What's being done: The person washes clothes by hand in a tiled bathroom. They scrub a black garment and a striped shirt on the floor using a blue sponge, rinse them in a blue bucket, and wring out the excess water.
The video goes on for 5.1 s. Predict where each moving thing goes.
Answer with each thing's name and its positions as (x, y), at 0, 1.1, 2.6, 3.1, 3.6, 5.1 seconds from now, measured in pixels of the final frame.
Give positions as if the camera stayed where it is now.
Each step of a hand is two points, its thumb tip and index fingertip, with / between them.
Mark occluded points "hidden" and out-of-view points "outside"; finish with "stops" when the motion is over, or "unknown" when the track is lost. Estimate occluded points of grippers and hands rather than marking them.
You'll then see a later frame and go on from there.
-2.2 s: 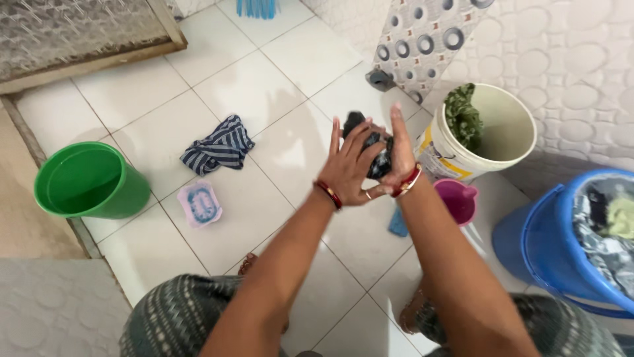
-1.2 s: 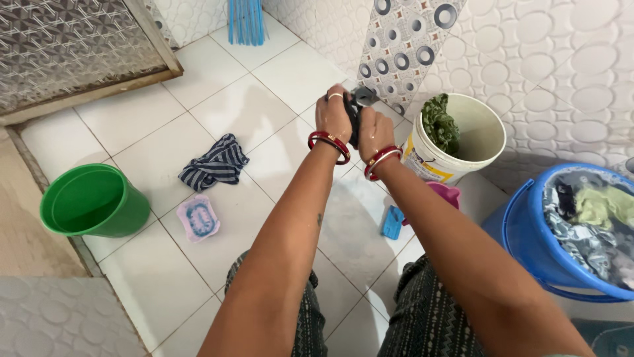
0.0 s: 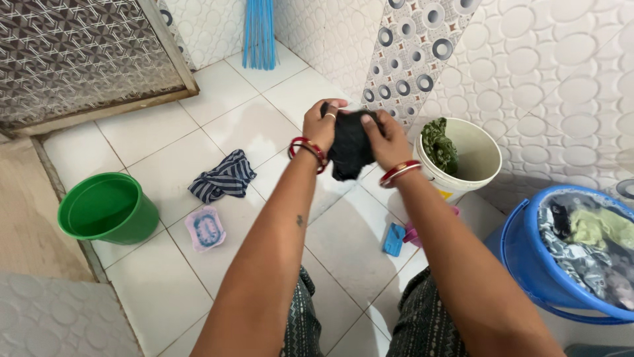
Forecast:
black garment: (351, 142) (358, 176) (366, 175) (368, 163) (345, 140) (353, 188)
left hand: (336, 99)/(343, 105) (358, 114)/(369, 130) (369, 110)/(374, 132) (383, 118)/(374, 143) (336, 100)/(340, 102) (353, 100)/(366, 115)
right hand: (359, 120)/(361, 126) (361, 112)/(361, 122) (373, 103)/(370, 114) (385, 96)/(381, 118) (368, 139)/(374, 135) (348, 110)/(349, 114)

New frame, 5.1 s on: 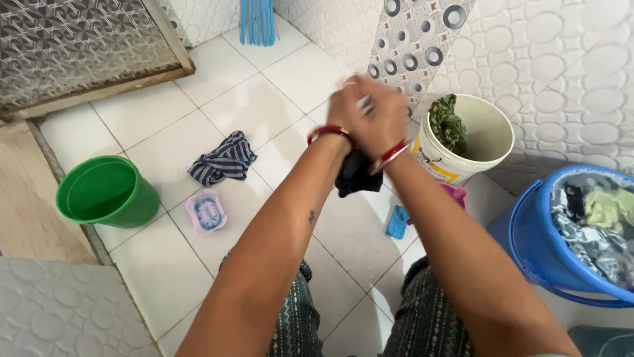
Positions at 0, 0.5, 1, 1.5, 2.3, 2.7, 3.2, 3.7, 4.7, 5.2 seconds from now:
black garment: (358, 174) (363, 167) (372, 160) (374, 154) (359, 175) (356, 178) (353, 174) (362, 172) (368, 139) (344, 136)
left hand: (359, 79)/(373, 95) (364, 94)/(373, 108) (381, 102)/(387, 115) (381, 104)/(386, 114) (358, 96)/(370, 108) (352, 92)/(366, 99) (350, 87)/(362, 100) (365, 96)/(374, 107) (334, 79)/(352, 78) (322, 90)/(316, 98)
right hand: (354, 90)/(354, 94) (371, 85)/(370, 96) (390, 77)/(388, 91) (394, 69)/(389, 87) (363, 90)/(361, 99) (349, 99)/(350, 111) (350, 98)/(346, 103) (369, 85)/(363, 97) (401, 90)/(373, 123) (369, 119)/(362, 102)

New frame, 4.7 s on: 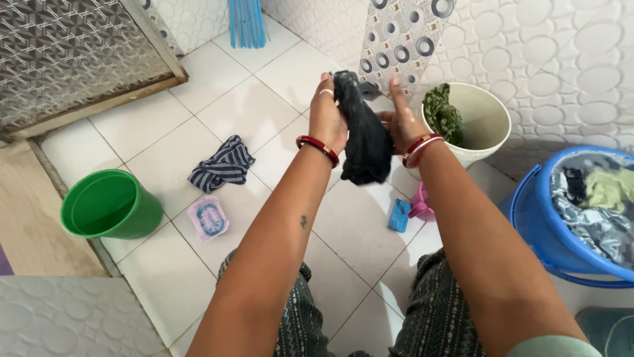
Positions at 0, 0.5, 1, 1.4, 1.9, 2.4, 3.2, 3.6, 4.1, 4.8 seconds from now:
black garment: (364, 134) (340, 132) (345, 146) (334, 141) (349, 139) (354, 178) (371, 158) (367, 159) (366, 156) (352, 176)
left hand: (326, 75)/(344, 73) (314, 87)/(309, 96) (312, 77)/(325, 93) (294, 74)/(312, 83) (330, 84)/(336, 104) (349, 93)/(358, 109) (364, 100)/(372, 119) (365, 96)/(372, 115) (364, 95)/(372, 113) (356, 92)/(365, 106)
right hand: (394, 81)/(369, 117) (363, 114)/(355, 97) (348, 118)/(354, 122) (367, 123)/(367, 119) (354, 97)/(353, 107) (351, 91)/(352, 107) (372, 78)/(375, 93) (370, 83)/(373, 99) (372, 79)/(375, 96) (356, 91)/(358, 105)

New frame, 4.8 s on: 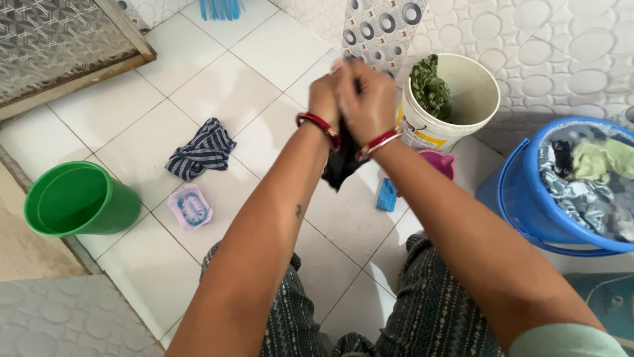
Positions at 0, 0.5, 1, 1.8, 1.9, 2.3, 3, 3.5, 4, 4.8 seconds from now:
black garment: (342, 159) (362, 126) (341, 106) (344, 143) (355, 135) (348, 145) (346, 107) (370, 116) (361, 108) (349, 93)
left hand: (344, 65)/(354, 81) (361, 48)/(368, 62) (312, 79)/(304, 88) (328, 58)/(341, 78) (349, 67)/(355, 85) (339, 67)/(352, 87) (298, 33)/(313, 41) (356, 70)/(349, 86) (354, 77)/(366, 69) (337, 78)/(342, 58)
right hand: (345, 64)/(347, 80) (375, 51)/(369, 72) (354, 98)/(361, 88) (335, 71)/(348, 90) (357, 56)/(361, 75) (337, 71)/(348, 87) (369, 98)/(388, 101) (392, 79)/(385, 69) (355, 111)/(363, 80) (366, 90)/(368, 67)

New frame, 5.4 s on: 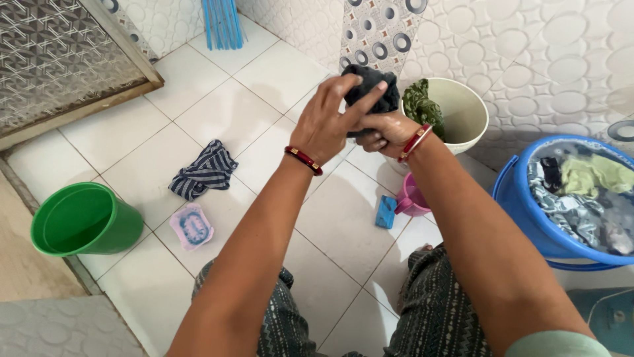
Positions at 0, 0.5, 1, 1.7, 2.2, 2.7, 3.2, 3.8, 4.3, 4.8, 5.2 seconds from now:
black garment: (371, 91) (358, 145) (346, 129) (344, 122) (343, 120) (353, 130) (375, 136) (374, 134) (470, 114) (522, 145) (567, 171)
left hand: (353, 111)/(382, 84) (350, 136)/(365, 122) (335, 144)/(335, 128) (346, 140)/(346, 137) (348, 138)/(345, 137) (340, 144)/(337, 121) (365, 149)/(349, 119) (360, 113)/(357, 103) (452, 124)/(453, 112) (538, 146)/(552, 129) (448, 142)/(460, 128)
right hand: (355, 125)/(362, 128) (351, 167)/(364, 162) (356, 134)/(355, 131) (353, 115)/(347, 112) (352, 113)/(346, 108) (368, 130)/(358, 114) (374, 115)/(376, 108) (373, 118)/(378, 91) (486, 106)/(507, 96) (568, 136)/(581, 119) (472, 127)/(469, 122)

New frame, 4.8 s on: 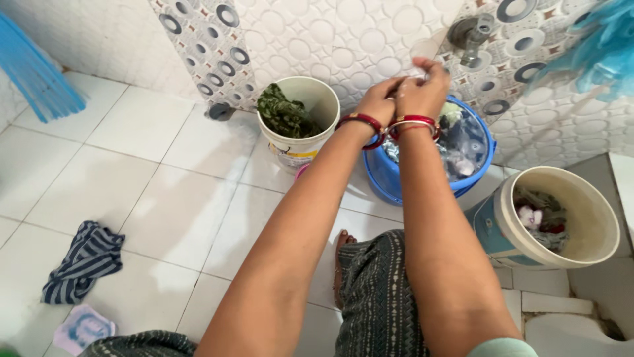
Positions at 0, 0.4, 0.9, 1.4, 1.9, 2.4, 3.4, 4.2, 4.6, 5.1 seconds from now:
black garment: (371, 100) (412, 110) stops
navy and white striped garment: (85, 261) (85, 261) (85, 261) (85, 261) (38, 223) (94, 212) (45, 182) (27, 152) (71, 179) (82, 178)
left hand: (399, 96)/(406, 78) (327, 116)/(334, 100) (229, 138)/(231, 131) (158, 226)/(155, 221) (157, 247)/(144, 240) (233, 227)/(231, 222) (164, 119)/(160, 92) (121, 89)/(115, 92) (141, 90)/(174, 101) (206, 134)/(196, 116)
right hand: (414, 80)/(417, 63) (341, 96)/(339, 92) (240, 138)/(241, 134) (174, 209)/(178, 207) (189, 228)/(194, 227) (228, 221)/(225, 220) (174, 143)/(166, 90) (217, 114)/(217, 95) (214, 95)/(191, 84) (218, 107)/(202, 107)

